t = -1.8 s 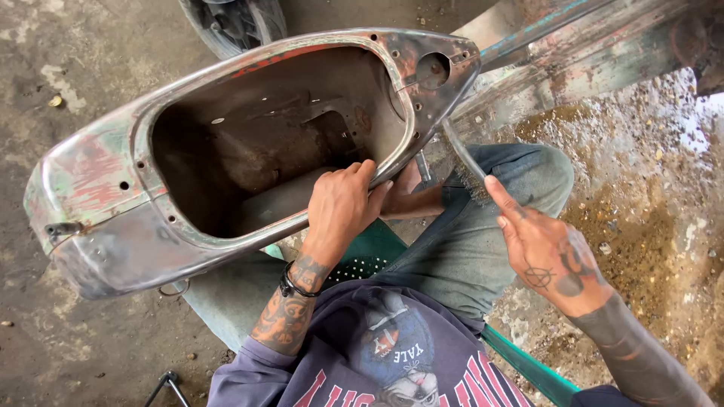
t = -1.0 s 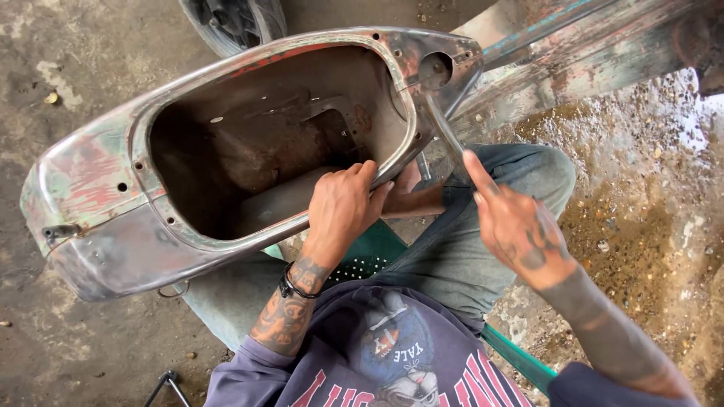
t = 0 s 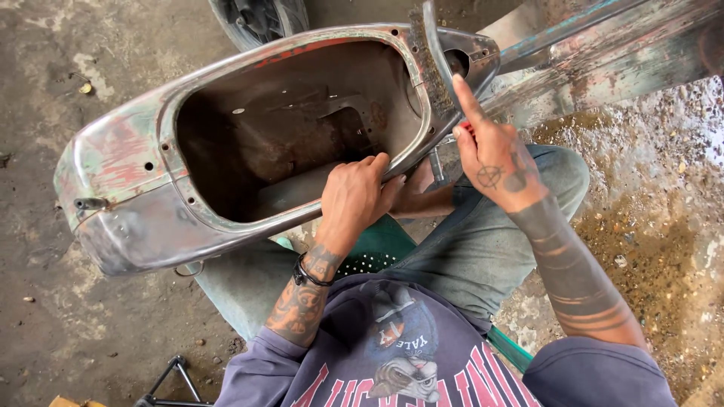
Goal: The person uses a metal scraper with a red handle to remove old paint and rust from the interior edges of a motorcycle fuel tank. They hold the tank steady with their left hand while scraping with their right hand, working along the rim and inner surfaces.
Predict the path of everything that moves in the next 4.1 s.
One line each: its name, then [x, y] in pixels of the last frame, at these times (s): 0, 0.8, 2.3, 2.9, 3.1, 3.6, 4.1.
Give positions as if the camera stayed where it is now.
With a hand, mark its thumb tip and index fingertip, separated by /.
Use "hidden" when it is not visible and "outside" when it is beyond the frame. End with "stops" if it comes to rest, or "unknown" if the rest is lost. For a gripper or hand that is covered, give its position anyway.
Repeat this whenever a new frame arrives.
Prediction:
red-handled wire brush: [450, 81] [589, 58] [561, 67] [585, 66] [583, 73] [668, 31] [665, 67]
right hand: [456, 130]/[461, 69] [600, 81]/[571, 80] [520, 78]/[538, 83] [563, 79]/[582, 63] [607, 60]/[586, 73] outside/[690, 80] [704, 75]/[664, 100]

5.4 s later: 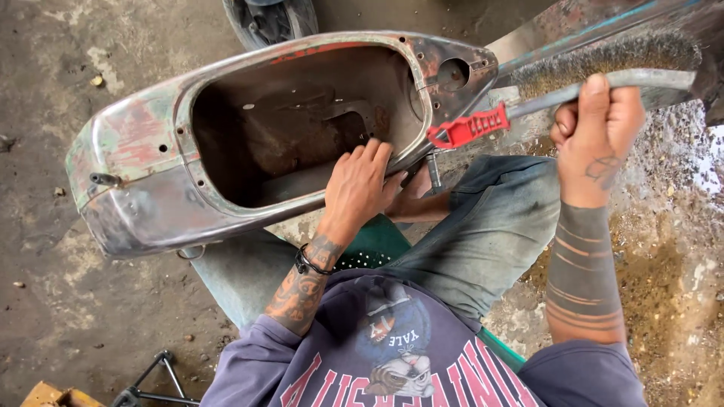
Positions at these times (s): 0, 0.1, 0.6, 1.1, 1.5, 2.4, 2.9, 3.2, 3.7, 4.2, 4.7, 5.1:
red-handled wire brush: [562, 94] [547, 108] [529, 121] [527, 106] [478, 123] [439, 78] [478, 152] [430, 69] [503, 188] [443, 101] [465, 142] [446, 95]
left hand: [404, 177]/[387, 157] [411, 182]/[396, 141] [448, 211]/[449, 202] [452, 217]/[456, 206] [397, 197]/[389, 185] [371, 184]/[356, 167] [370, 186]/[356, 171] [369, 187]/[354, 175] [371, 187]/[354, 177] [369, 186]/[353, 176] [367, 185]/[352, 170] [368, 182]/[354, 167]
right hand: [600, 78]/[585, 103] [590, 91]/[577, 115] [571, 151]/[524, 141] [484, 193]/[464, 170] [502, 183]/[488, 169] [457, 117]/[452, 77] [506, 192]/[497, 154] [449, 109]/[444, 71] [525, 230]/[517, 194] [462, 138]/[454, 102] [483, 177]/[478, 141] [463, 134]/[457, 95]

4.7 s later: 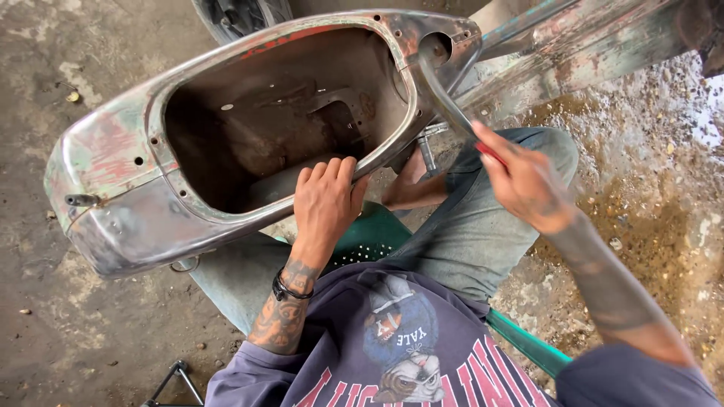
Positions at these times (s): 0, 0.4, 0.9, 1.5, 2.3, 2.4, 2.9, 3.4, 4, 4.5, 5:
red-handled wire brush: [464, 122] [440, 75] [491, 108] [470, 133] [493, 104] [484, 105] [473, 105] [458, 101] [454, 111] [448, 99] [467, 120]
right hand: [487, 156]/[478, 120] [461, 114]/[451, 74] [507, 150]/[502, 114] [504, 149]/[489, 121] [508, 141]/[500, 108] [506, 144]/[499, 110] [488, 146]/[480, 111] [476, 142]/[469, 107] [480, 138]/[472, 104] [467, 140]/[459, 105] [487, 156]/[478, 123]

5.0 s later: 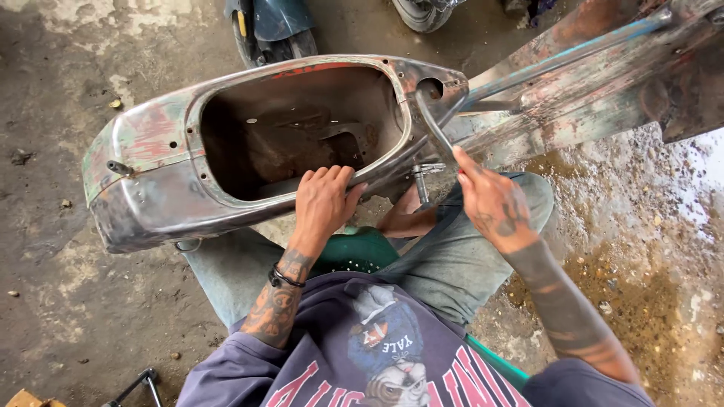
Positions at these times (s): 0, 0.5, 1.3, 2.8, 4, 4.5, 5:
red-handled wire brush: [447, 145] [458, 154] [465, 142] [446, 129] [451, 132] [431, 98] [419, 123]
left hand: [364, 186]/[351, 176] [373, 186]/[351, 178] [373, 184]/[345, 181] [388, 165]/[364, 157] [388, 164]/[363, 158] [385, 166]/[360, 160] [376, 168]/[352, 161]
right hand: [461, 178]/[456, 148] [471, 188]/[468, 157] [473, 173]/[474, 145] [456, 157]/[453, 128] [462, 166]/[460, 136] [441, 128]/[438, 96] [431, 151]/[426, 122]

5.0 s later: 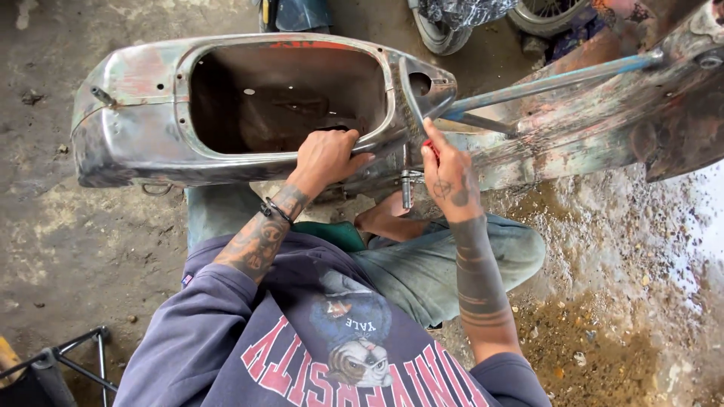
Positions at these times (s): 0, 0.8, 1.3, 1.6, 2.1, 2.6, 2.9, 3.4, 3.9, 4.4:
red-handled wire brush: [419, 116] [415, 119] [414, 118] [419, 111] [411, 109] [413, 109] [420, 110] [426, 131] [416, 145] [427, 131]
right hand: [426, 147]/[426, 117] [422, 149]/[423, 121] [424, 148]/[424, 118] [432, 138]/[427, 110] [431, 134]/[425, 107] [431, 135]/[424, 108] [428, 140]/[431, 112] [435, 157]/[435, 131] [427, 179]/[426, 155] [433, 152]/[436, 128]

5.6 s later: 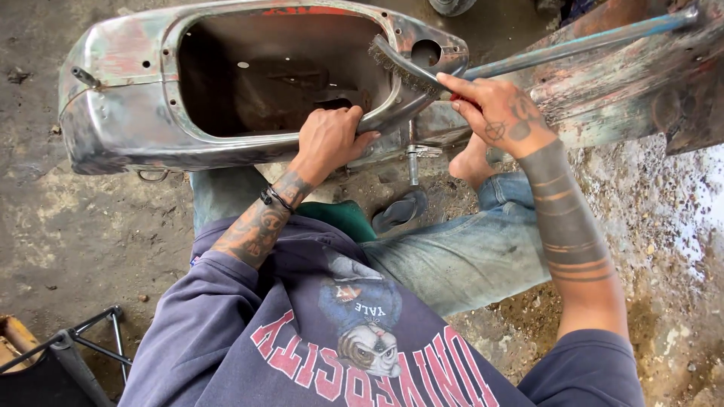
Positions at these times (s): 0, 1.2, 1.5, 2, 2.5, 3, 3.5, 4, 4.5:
red-handled wire brush: [430, 79] [430, 104] [472, 91] [466, 93] [485, 90] [489, 67] [445, 94] [465, 76] [521, 75]
left hand: [377, 137]/[353, 127] [377, 141]/[354, 129] [324, 177]/[328, 143] unknown
right hand: [455, 104]/[440, 75] [454, 105]/[455, 102] [481, 102]/[483, 100] [484, 108]/[485, 101] [503, 110]/[504, 103] [498, 93]/[499, 93] [467, 98]/[471, 105] [477, 93]/[483, 99] [534, 86]/[516, 104]

